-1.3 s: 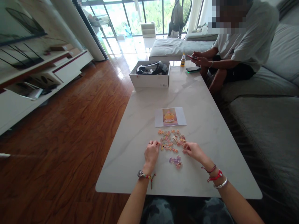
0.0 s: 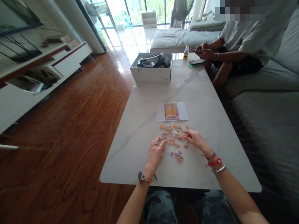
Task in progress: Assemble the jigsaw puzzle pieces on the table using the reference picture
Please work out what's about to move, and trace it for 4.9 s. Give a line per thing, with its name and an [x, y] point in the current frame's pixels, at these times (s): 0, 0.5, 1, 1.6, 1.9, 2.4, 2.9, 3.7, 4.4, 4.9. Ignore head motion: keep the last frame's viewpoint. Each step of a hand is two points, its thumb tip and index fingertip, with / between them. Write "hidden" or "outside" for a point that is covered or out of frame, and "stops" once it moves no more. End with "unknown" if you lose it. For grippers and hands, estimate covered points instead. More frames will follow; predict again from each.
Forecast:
left hand: [164, 147]/[165, 141] [167, 146]/[165, 136] [162, 133]/[161, 126] [161, 138]/[162, 130] [164, 148]/[163, 136] [171, 142]/[171, 131] [170, 141]/[170, 130] [172, 156]/[171, 154] [168, 159]/[169, 156] [169, 156]/[170, 154]
right hand: [187, 137]/[184, 135] [187, 137]/[184, 133] [186, 145]/[181, 140] [185, 140]/[182, 136] [186, 143]/[183, 135] [178, 143]/[174, 133] [179, 145]/[176, 131] [181, 152]/[180, 152] [181, 151]/[179, 152] [180, 151]/[177, 151]

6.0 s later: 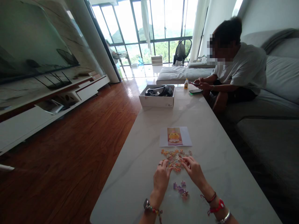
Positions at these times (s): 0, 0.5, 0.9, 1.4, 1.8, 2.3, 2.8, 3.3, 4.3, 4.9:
left hand: [170, 168]/[169, 163] [170, 162]/[168, 156] [169, 165]/[168, 159] [175, 179]/[174, 172] [176, 191]/[177, 182] [176, 192]/[172, 188] [174, 190]/[174, 188] [173, 191]/[173, 186] [173, 191]/[174, 189] [173, 191]/[174, 189]
right hand: [183, 164]/[181, 161] [183, 159]/[182, 156] [184, 161]/[182, 158] [184, 169]/[183, 165] [185, 194]/[182, 187] [182, 189]/[182, 190] [182, 190]/[182, 190] [180, 188]/[181, 188] [182, 187]/[179, 190] [190, 188]/[187, 185]

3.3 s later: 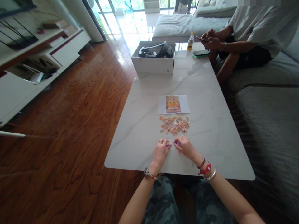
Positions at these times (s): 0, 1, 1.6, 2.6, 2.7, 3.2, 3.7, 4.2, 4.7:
left hand: [169, 147]/[169, 143] [169, 147]/[169, 145] [169, 147]/[170, 145] [166, 147]/[167, 145] [166, 146]/[166, 142] [167, 138]/[164, 129] [169, 132]/[166, 123] stops
right hand: [175, 144]/[175, 144] [177, 144]/[174, 146] [183, 145]/[181, 143] [179, 144]/[177, 143] [179, 144]/[176, 143] [178, 135]/[178, 126] [179, 131]/[179, 124] stops

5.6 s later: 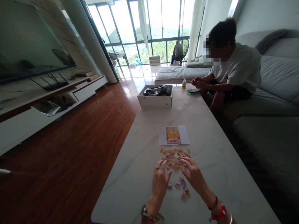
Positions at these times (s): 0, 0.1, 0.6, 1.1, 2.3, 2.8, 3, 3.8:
purple puzzle piece: [170, 187] [170, 187] [170, 187] hidden hidden [164, 186] [165, 185] hidden
purple puzzle piece: [177, 186] [177, 186] [177, 186] [179, 183] [169, 187] stops
left hand: [169, 171]/[167, 161] [169, 171]/[167, 161] [173, 184]/[174, 180] [179, 184]/[179, 184] [167, 187]/[168, 184] [164, 186]/[165, 184] [163, 187]/[165, 182] [169, 184]/[171, 180]
right hand: [183, 167]/[180, 160] [183, 168]/[180, 161] [187, 182]/[185, 179] [186, 181]/[185, 181] [174, 188]/[173, 190] [188, 183]/[186, 180] [186, 182]/[185, 183] [184, 178]/[182, 177]

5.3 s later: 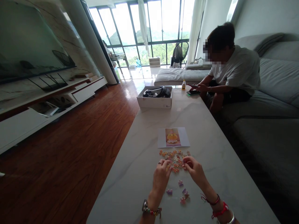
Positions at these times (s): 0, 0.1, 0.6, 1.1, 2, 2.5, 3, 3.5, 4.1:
left hand: [171, 168]/[171, 163] [170, 168]/[171, 163] [171, 167]/[171, 163] [171, 167]/[172, 162] [171, 167]/[171, 163] [171, 168]/[171, 164] [168, 170]/[168, 166] [164, 187]/[165, 181] [164, 191]/[165, 190]
right hand: [184, 163]/[183, 162] [184, 164]/[183, 162] [185, 163]/[184, 162] [185, 163]/[185, 162] [185, 164]/[185, 164] [185, 166]/[184, 163] [184, 167]/[184, 166] [181, 186]/[181, 182] [181, 189]/[182, 191]

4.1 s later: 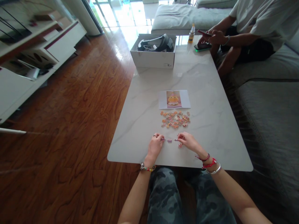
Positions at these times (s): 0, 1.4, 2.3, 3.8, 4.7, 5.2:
pink-orange puzzle piece: [180, 146] [182, 144] [171, 141] [170, 126] hidden hidden
left hand: [163, 140]/[164, 139] [181, 146]/[181, 144] [170, 142]/[172, 142] [169, 128]/[170, 128] [181, 135]/[180, 133] [178, 134]/[179, 133]
right hand: [178, 139]/[178, 140] [187, 142]/[185, 141] [182, 139]/[182, 140] [188, 141]/[188, 140] [190, 140]/[190, 141] [185, 135]/[184, 132]

